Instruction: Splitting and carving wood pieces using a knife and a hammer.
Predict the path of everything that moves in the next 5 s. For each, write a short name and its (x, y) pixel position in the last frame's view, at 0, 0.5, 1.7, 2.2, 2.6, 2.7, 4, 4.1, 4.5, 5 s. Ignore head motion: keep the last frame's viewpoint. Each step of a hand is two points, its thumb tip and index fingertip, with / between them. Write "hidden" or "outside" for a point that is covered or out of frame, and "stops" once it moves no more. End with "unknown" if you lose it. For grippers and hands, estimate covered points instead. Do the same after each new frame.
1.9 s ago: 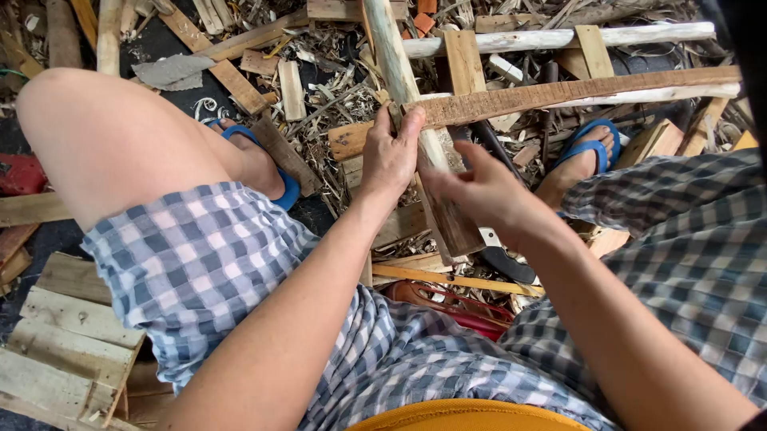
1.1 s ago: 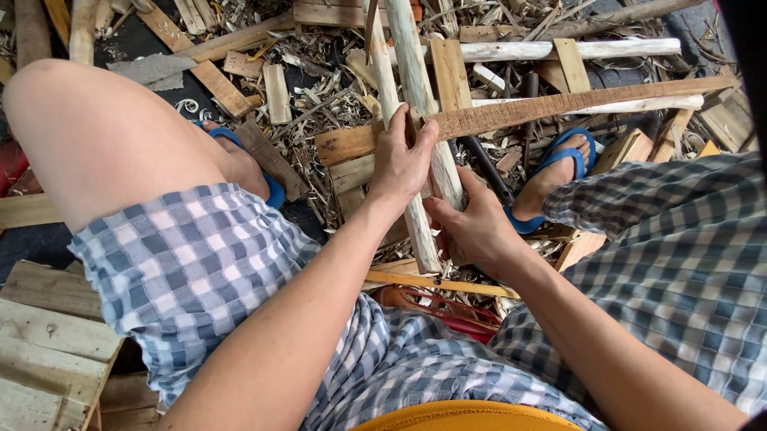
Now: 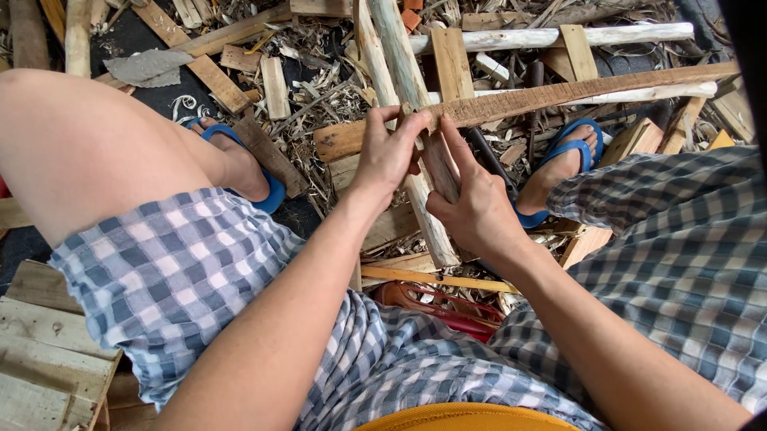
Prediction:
long flat brown wooden slat: (575, 91) (576, 91) (572, 87) (572, 86) (575, 86) (577, 86) (590, 84) stops
frame of two peeled poles with cross planks: (416, 98) (411, 98) (410, 96) (410, 95) (415, 92) (415, 91) (416, 84) stops
left hand: (431, 108)/(404, 111) (425, 111)/(397, 115) (407, 100)/(395, 115) (419, 104)/(394, 113) (406, 73)/(387, 40) (419, 68)/(406, 43) (433, 101)/(436, 95) (436, 102)/(435, 99) (435, 103)/(433, 101) (441, 111)/(441, 112)

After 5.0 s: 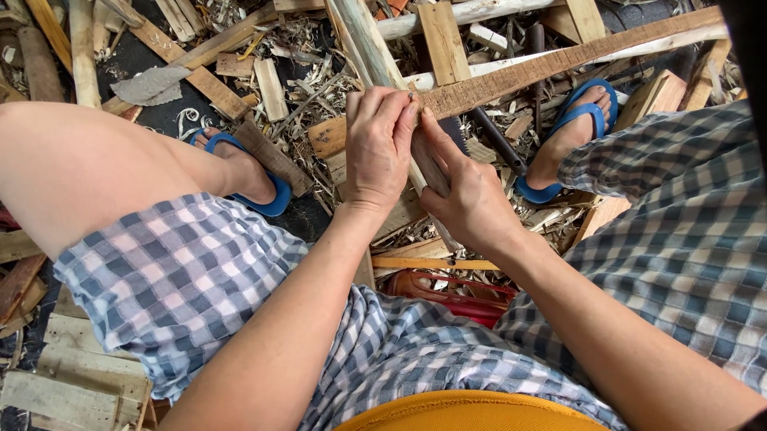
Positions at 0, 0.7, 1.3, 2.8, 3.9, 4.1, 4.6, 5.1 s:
long flat brown wooden slat: (572, 57) (569, 59) (571, 55) (564, 61) (563, 70) (557, 74) stops
frame of two peeled poles with cross planks: (389, 79) (391, 81) (390, 79) (394, 86) (380, 89) (379, 94) (384, 96) (389, 94)
left hand: (415, 104)/(417, 106) (412, 103)/(412, 100) (416, 103)/(417, 105) (415, 140)/(410, 95) (412, 128)/(408, 99) (411, 135)/(406, 105) (413, 128)/(406, 100) (421, 126)/(412, 98)

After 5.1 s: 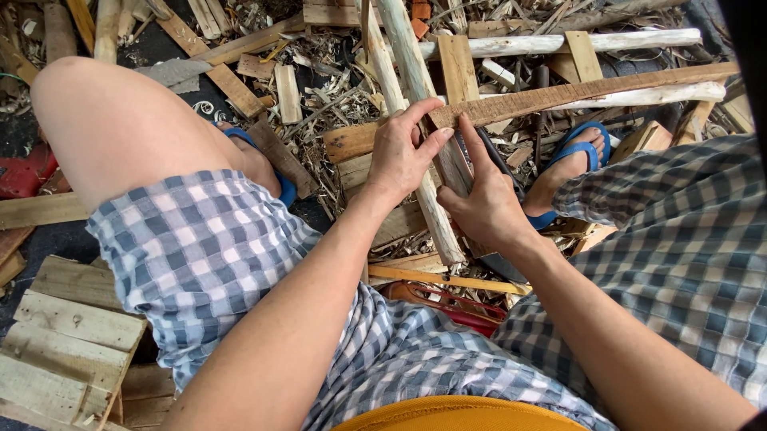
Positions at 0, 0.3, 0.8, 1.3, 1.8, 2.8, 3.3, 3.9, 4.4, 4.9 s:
long flat brown wooden slat: (582, 91) (583, 90) (577, 85) (578, 86) (573, 82) (562, 85) (560, 81) (574, 80) (572, 84) (565, 81)
left hand: (448, 128)/(441, 101) (451, 127)/(444, 99) (450, 119)/(442, 91) (445, 121)/(438, 93) (443, 119)/(436, 90) (446, 124)/(438, 91) (439, 122)/(433, 90) (445, 117)/(440, 88) (440, 119)/(435, 89) (435, 122)/(429, 91)
right hand: (441, 194)/(460, 112) (444, 192)/(461, 112) (447, 190)/(459, 109) (441, 189)/(459, 106) (435, 186)/(477, 105) (562, 80)/(551, 81) (552, 78)/(537, 77) (478, 96)/(482, 115) (509, 94)/(510, 97) (508, 92)/(506, 96)

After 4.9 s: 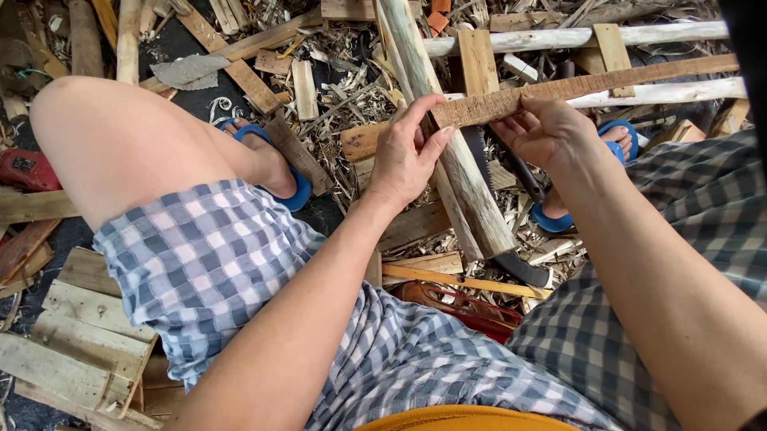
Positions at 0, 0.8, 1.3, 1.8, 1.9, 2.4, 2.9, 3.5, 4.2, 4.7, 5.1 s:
long flat brown wooden slat: (586, 84) (594, 90) (615, 83) (612, 72) (610, 73) (614, 76) (608, 74) stops
frame of two peeled poles with cross planks: (427, 93) (421, 96) (448, 91) (445, 85) (445, 85) (446, 84) (441, 85) stops
left hand: (450, 127)/(444, 96) (448, 130)/(441, 97) (473, 125)/(466, 96) (474, 120)/(470, 90) (476, 122)/(470, 85) (474, 131)/(468, 87) (444, 101)/(443, 94) (447, 89)/(439, 95) (447, 87)/(439, 93) (445, 88)/(436, 92) (441, 91)/(438, 93)
right hand: (526, 94)/(524, 98) (459, 123)/(481, 126) (464, 179)/(478, 138) (463, 177)/(473, 130) (482, 174)/(499, 119) (481, 173)/(485, 100) (476, 170)/(477, 98) (469, 161)/(474, 90) (462, 161)/(471, 92) (463, 164)/(470, 95) (467, 167)/(474, 94)

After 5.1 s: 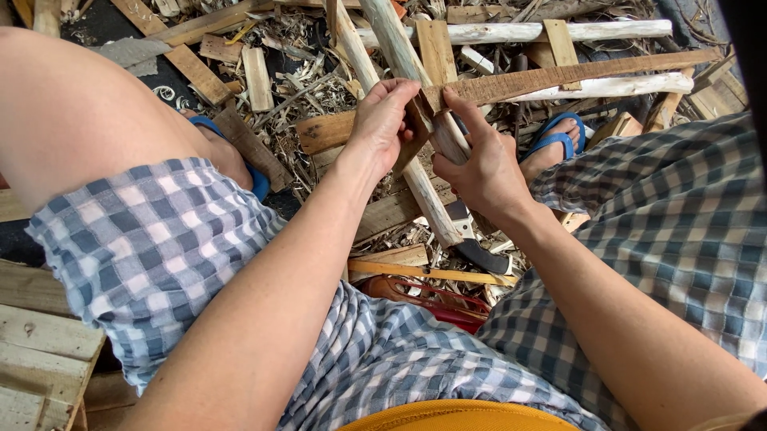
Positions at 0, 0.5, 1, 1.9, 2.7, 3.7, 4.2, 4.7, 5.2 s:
long flat brown wooden slat: (575, 73) (579, 72) (584, 72) (563, 63) (574, 72) (567, 84) stops
frame of two peeled poles with cross planks: (412, 77) (416, 76) (422, 74) (411, 79) (392, 83) (386, 82) (390, 83) (395, 86) (397, 86)
left hand: (415, 85)/(413, 88) (410, 90)/(406, 87) (390, 125)/(388, 124) (380, 135)/(398, 151) (379, 131)/(382, 162) (388, 72)/(383, 108) (414, 93)/(381, 111) (424, 100)/(386, 109) (425, 102)/(388, 109)
right hand: (443, 162)/(451, 88) (442, 153)/(448, 90) (450, 160)/(460, 91) (447, 161)/(453, 83) (430, 168)/(428, 99) (422, 176)/(422, 108) (421, 176)/(421, 109) (421, 171)/(427, 108) (418, 174)/(428, 99)

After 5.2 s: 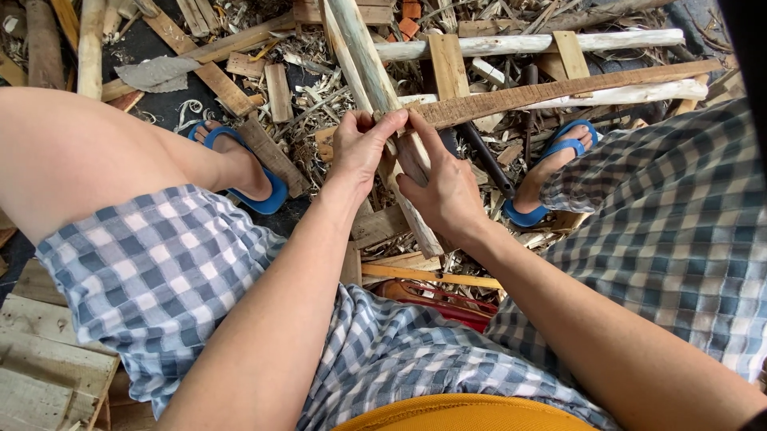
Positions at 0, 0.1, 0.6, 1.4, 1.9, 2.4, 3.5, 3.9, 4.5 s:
long flat brown wooden slat: (560, 89) (561, 88) (559, 83) (546, 89) (536, 68) (536, 63) (524, 54) (527, 56) (517, 56)
left hand: (413, 113)/(379, 121) (412, 112)/(378, 121) (405, 111)/(373, 118) (404, 112)/(375, 121) (403, 112)/(374, 118) (401, 114)/(372, 119) (400, 112)/(371, 120) (401, 114)/(371, 122) (378, 98)/(370, 113)
right hand: (408, 184)/(415, 111) (408, 183)/(421, 105) (463, 123)/(497, 106) (446, 112)/(446, 115) (443, 104)/(462, 104) (440, 106)/(453, 104) (438, 99)/(452, 107) (399, 178)/(423, 104) (403, 174)/(409, 100)

